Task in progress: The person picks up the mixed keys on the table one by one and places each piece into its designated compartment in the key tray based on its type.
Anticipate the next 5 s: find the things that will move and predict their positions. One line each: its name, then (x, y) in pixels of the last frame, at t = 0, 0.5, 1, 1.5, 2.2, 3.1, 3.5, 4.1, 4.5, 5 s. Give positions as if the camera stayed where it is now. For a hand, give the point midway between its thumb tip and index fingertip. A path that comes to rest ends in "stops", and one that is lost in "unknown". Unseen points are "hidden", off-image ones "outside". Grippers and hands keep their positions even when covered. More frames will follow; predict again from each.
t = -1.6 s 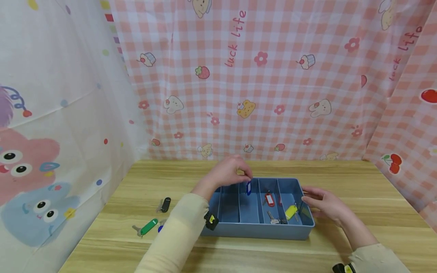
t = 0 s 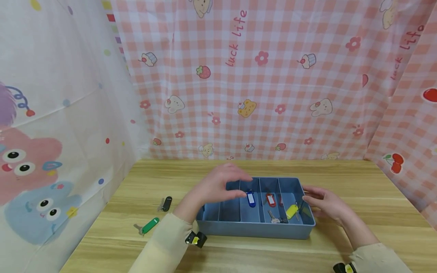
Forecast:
left hand: (248, 186) (243, 190) (231, 189) (216, 189) (194, 191) (176, 199) (173, 205) (169, 213) (168, 217) (166, 220)

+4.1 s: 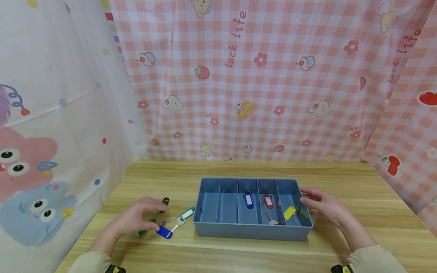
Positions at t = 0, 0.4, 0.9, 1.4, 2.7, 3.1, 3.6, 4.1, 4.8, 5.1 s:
key with blue tag: (165, 231) (165, 231) (165, 231) (164, 230) (165, 231) (163, 232) (162, 230) (165, 223) (168, 208) (170, 205)
left hand: (166, 215) (165, 219) (163, 221) (163, 222) (164, 221) (164, 221) (166, 218) (167, 211) (165, 200) (167, 196)

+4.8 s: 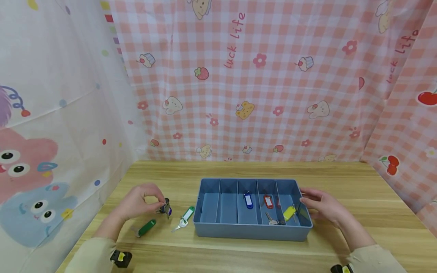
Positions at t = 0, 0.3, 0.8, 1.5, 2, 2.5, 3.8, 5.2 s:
key with blue tag: (168, 209) (169, 205) (173, 202) (186, 198) (198, 196) (213, 196) (244, 200) (250, 204)
left hand: (165, 201) (167, 196) (172, 192) (184, 187) (197, 186) (212, 186) (243, 191) (249, 189)

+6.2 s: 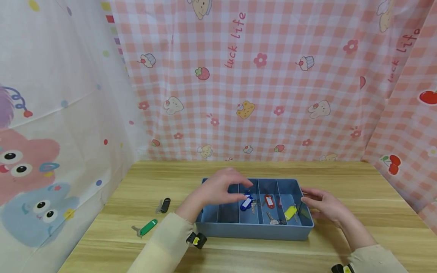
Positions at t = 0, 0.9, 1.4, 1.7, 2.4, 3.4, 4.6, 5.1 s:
left hand: (247, 189) (241, 198) (226, 196) (217, 194) (198, 191) (190, 198) (189, 208) (188, 212)

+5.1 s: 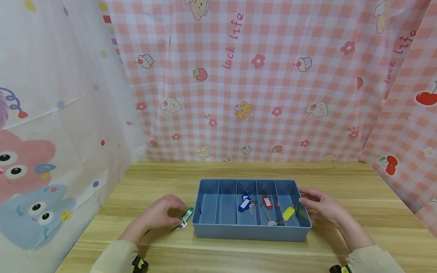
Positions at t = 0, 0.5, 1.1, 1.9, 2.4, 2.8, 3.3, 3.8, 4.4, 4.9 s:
key with green tag: (186, 218) (186, 218) (187, 217) (185, 214) (182, 210) (179, 212) (180, 204) (184, 200) (194, 196) (205, 196)
left hand: (186, 213) (184, 215) (183, 216) (181, 209) (179, 204) (179, 200) (180, 194) (185, 190) (195, 186) (206, 185)

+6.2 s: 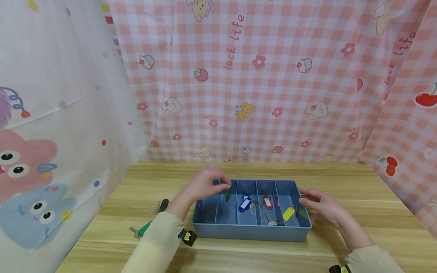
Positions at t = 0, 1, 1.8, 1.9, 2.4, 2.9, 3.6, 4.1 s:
left hand: (229, 184) (226, 183) (209, 191) (206, 192) (191, 191) (180, 194) (167, 205) (159, 212)

